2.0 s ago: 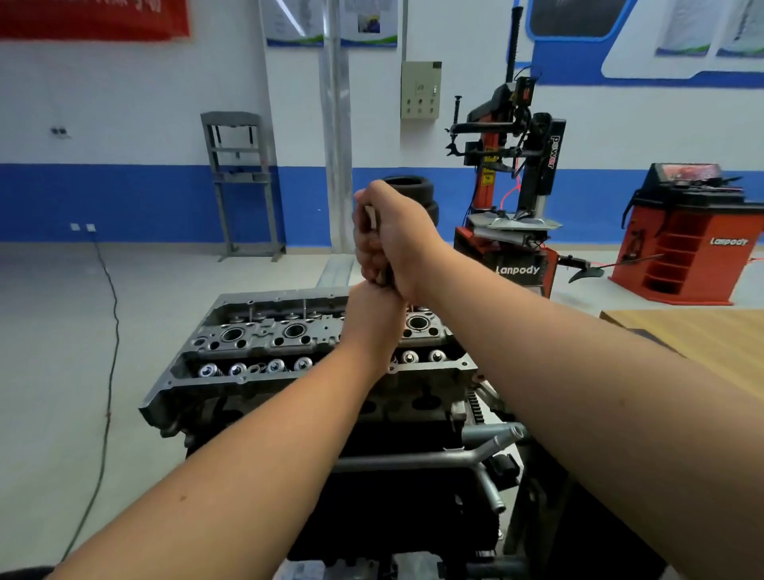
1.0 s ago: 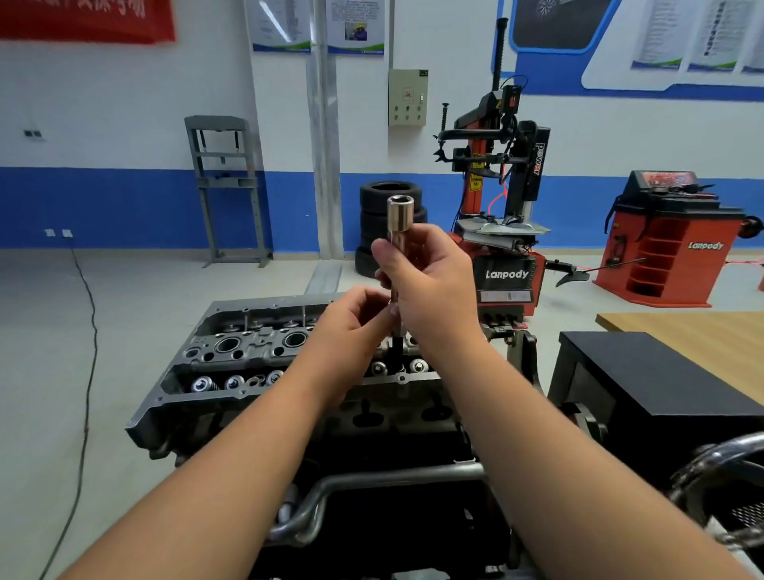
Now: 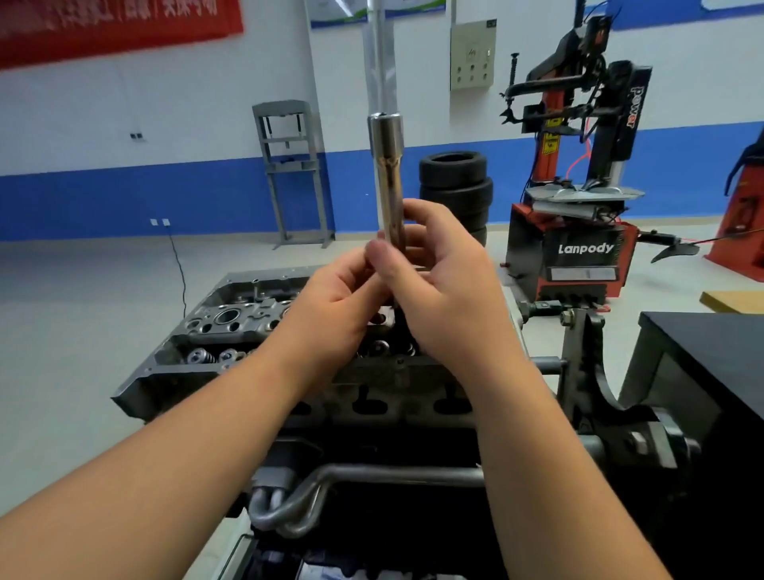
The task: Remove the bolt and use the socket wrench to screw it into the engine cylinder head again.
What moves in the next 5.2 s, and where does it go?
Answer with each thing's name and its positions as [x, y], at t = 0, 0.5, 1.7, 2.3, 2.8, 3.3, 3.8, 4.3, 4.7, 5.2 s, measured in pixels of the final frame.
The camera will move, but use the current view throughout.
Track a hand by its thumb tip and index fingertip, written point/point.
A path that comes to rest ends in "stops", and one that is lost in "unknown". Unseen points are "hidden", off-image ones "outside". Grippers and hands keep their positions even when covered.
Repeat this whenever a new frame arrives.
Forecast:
left hand: [402, 259]/[423, 246] [392, 261]/[416, 256] [389, 263]/[412, 258] [385, 261]/[412, 259] [384, 265]/[407, 263] [408, 287]/[406, 265] [402, 287]/[391, 271] [405, 264]/[405, 251] [387, 260]/[416, 255] [393, 255]/[422, 250]
right hand: [374, 241]/[382, 214] [398, 237]/[405, 190] [402, 241]/[396, 220] [399, 248]/[402, 198] [397, 243]/[404, 209] [389, 246]/[397, 224] [381, 252]/[381, 234] [362, 234]/[374, 218] [366, 202]/[376, 241] [374, 222]/[382, 247]

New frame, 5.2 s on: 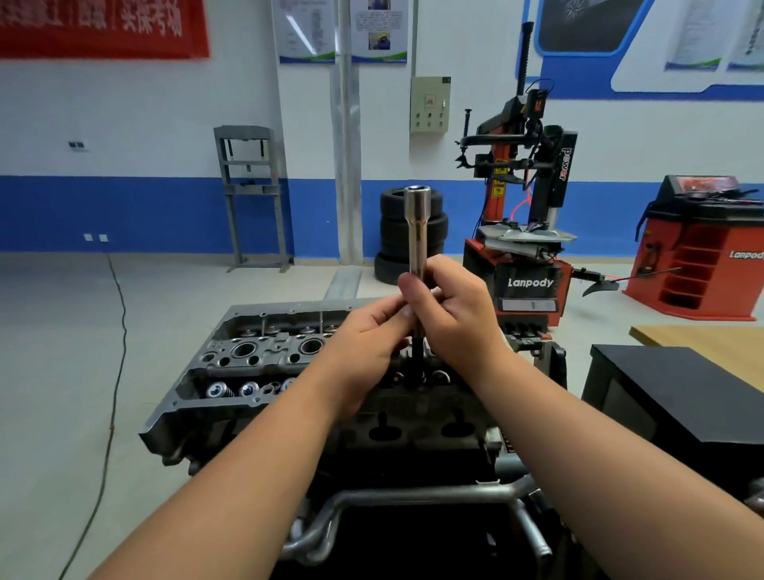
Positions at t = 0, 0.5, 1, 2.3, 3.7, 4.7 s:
left hand: [415, 299]/[439, 296] [422, 305]/[432, 292] [428, 313]/[427, 308] [422, 310]/[417, 304] [418, 309]/[437, 299] [422, 310]/[434, 301]
right hand: [402, 272]/[407, 293] [403, 273]/[407, 295] [409, 309]/[426, 266] [407, 287]/[404, 278] [421, 280]/[399, 288] [413, 284]/[398, 292]

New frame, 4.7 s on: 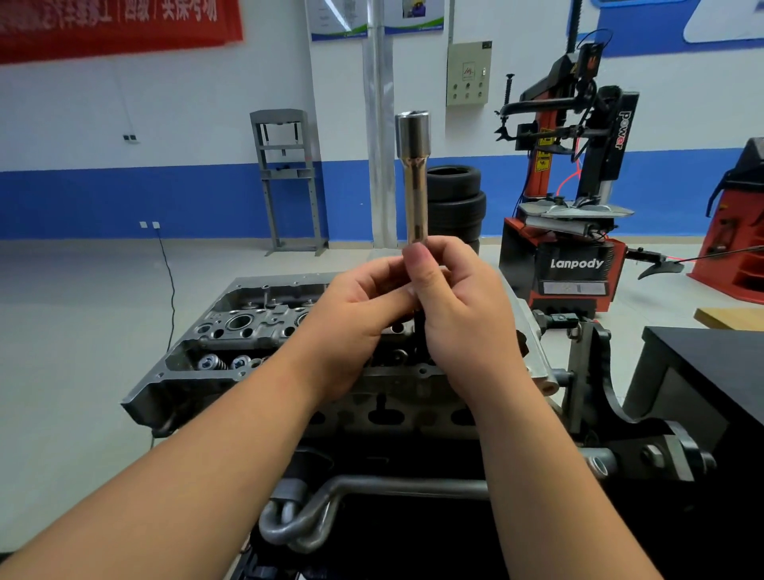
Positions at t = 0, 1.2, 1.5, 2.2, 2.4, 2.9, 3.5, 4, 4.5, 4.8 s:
left hand: [425, 276]/[441, 266] [413, 270]/[440, 264] [424, 276]/[425, 269] [418, 273]/[440, 270] [410, 270]/[430, 267] [411, 270]/[438, 266] [412, 266]/[439, 266] [401, 264]/[430, 265] [419, 265]/[430, 268] [404, 264]/[439, 264]
right hand: [410, 242]/[395, 254] [412, 237]/[395, 256] [397, 244]/[395, 250] [414, 240]/[407, 231] [416, 240]/[417, 215] [422, 236]/[421, 217] [419, 232]/[411, 212] [421, 237]/[415, 216] [409, 239]/[402, 232] [421, 236]/[424, 206]

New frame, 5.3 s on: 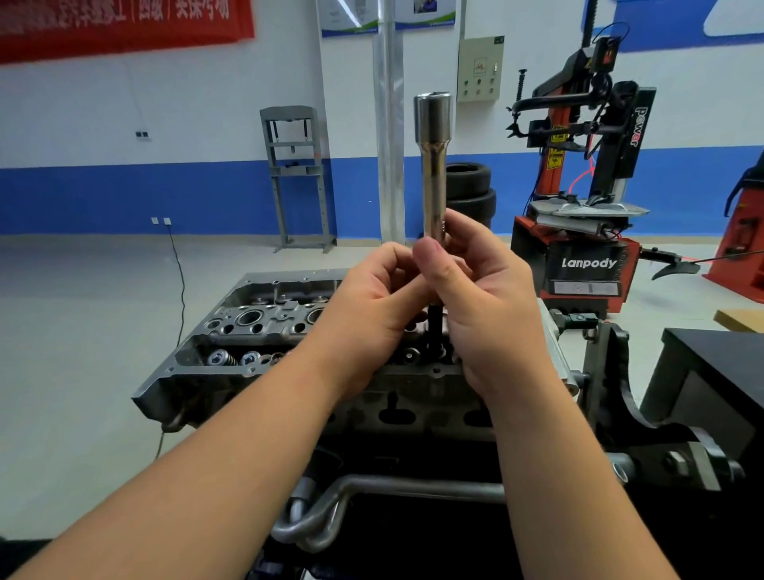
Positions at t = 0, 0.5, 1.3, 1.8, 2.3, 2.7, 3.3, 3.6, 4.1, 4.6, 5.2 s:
left hand: [443, 263]/[445, 261] [426, 262]/[458, 256] [428, 260]/[461, 268] [429, 262]/[457, 257] [432, 266]/[453, 268] [445, 277]/[449, 267] [442, 272]/[434, 271] [429, 262]/[459, 266] [420, 262]/[452, 260] [423, 261]/[445, 263] [449, 286]/[445, 264]
right hand: [412, 240]/[417, 211] [429, 237]/[424, 209] [436, 229]/[402, 242] [430, 239]/[433, 203] [436, 235]/[435, 211] [414, 248]/[417, 223] [425, 241]/[425, 224] [442, 230]/[437, 206] [432, 239]/[441, 198] [456, 233]/[455, 222] [421, 245]/[430, 215]

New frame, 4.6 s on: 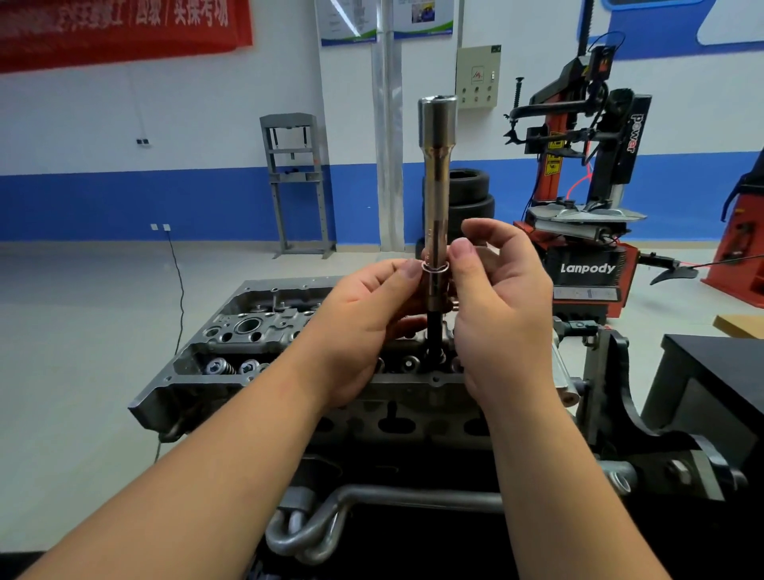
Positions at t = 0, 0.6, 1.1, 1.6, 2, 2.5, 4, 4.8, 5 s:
left hand: [422, 269]/[444, 270] [449, 294]/[444, 272] [438, 271]/[443, 274] [420, 264]/[452, 265] [440, 280]/[441, 277] [433, 280]/[445, 273] [442, 283]/[430, 282] [439, 276]/[446, 267] [419, 263]/[449, 261]
right hand: [455, 241]/[454, 230] [420, 253]/[429, 223] [406, 252]/[408, 232] [437, 245]/[450, 206] [422, 248]/[426, 229] [403, 248]/[411, 222] [422, 248]/[416, 236] [426, 241]/[422, 229] [430, 241]/[427, 216]

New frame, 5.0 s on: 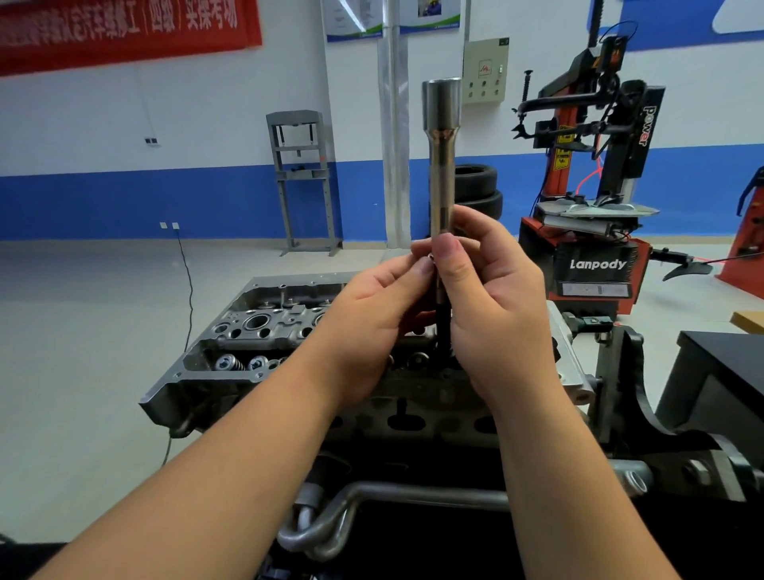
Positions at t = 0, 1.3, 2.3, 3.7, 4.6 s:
left hand: [429, 258]/[459, 256] [448, 277]/[441, 268] [445, 271]/[445, 263] [434, 262]/[457, 260] [443, 267]/[451, 262]
right hand: [441, 235]/[438, 209] [427, 240]/[430, 240] [422, 234]/[425, 215] [449, 227]/[443, 204] [426, 219]/[424, 210]

